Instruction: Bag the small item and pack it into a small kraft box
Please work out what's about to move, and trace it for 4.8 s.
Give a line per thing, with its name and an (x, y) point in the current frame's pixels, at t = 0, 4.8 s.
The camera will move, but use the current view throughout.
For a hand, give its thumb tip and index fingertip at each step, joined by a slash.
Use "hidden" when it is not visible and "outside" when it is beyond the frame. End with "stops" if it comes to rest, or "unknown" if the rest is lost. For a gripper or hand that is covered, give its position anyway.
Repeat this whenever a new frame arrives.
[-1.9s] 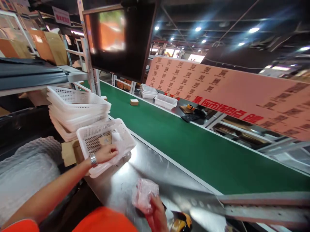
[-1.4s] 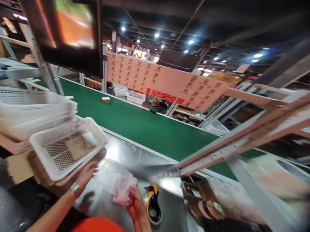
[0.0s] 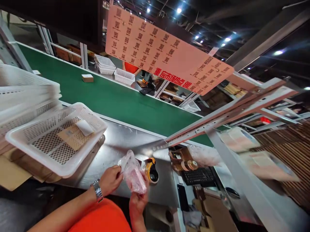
left hand: (121, 173)/(119, 179) (123, 174)/(120, 167)
right hand: (130, 185)/(134, 175) (127, 172)/(127, 171)

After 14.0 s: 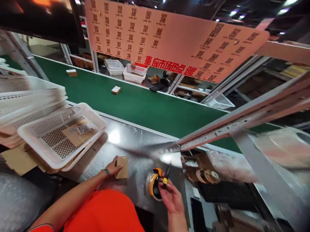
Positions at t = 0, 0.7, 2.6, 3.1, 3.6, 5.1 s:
yellow and black utility knife: (166, 178) (123, 166) (134, 166) stops
left hand: (122, 166)/(118, 158) (121, 163)/(120, 157) (120, 163)/(120, 158) (114, 134)/(115, 132) (98, 122)/(97, 122) (122, 160)/(125, 156)
right hand: (167, 182)/(166, 177) (124, 173)/(126, 167) (127, 169)/(127, 167) (128, 167)/(129, 165) (129, 169)/(130, 167) (124, 172)/(125, 166)

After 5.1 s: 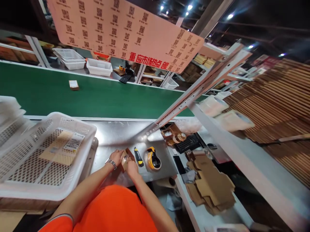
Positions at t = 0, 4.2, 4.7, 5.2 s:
small kraft box: (126, 159) (128, 163) (130, 165) hidden
yellow tape dispenser: (153, 159) (142, 174) (145, 177) (163, 164)
left hand: (122, 155)/(124, 151) (125, 168)/(130, 162) (126, 168)/(130, 160) unknown
right hand: (128, 164)/(126, 159) (144, 184)/(142, 174) (144, 178)/(143, 171) (152, 165)/(153, 158)

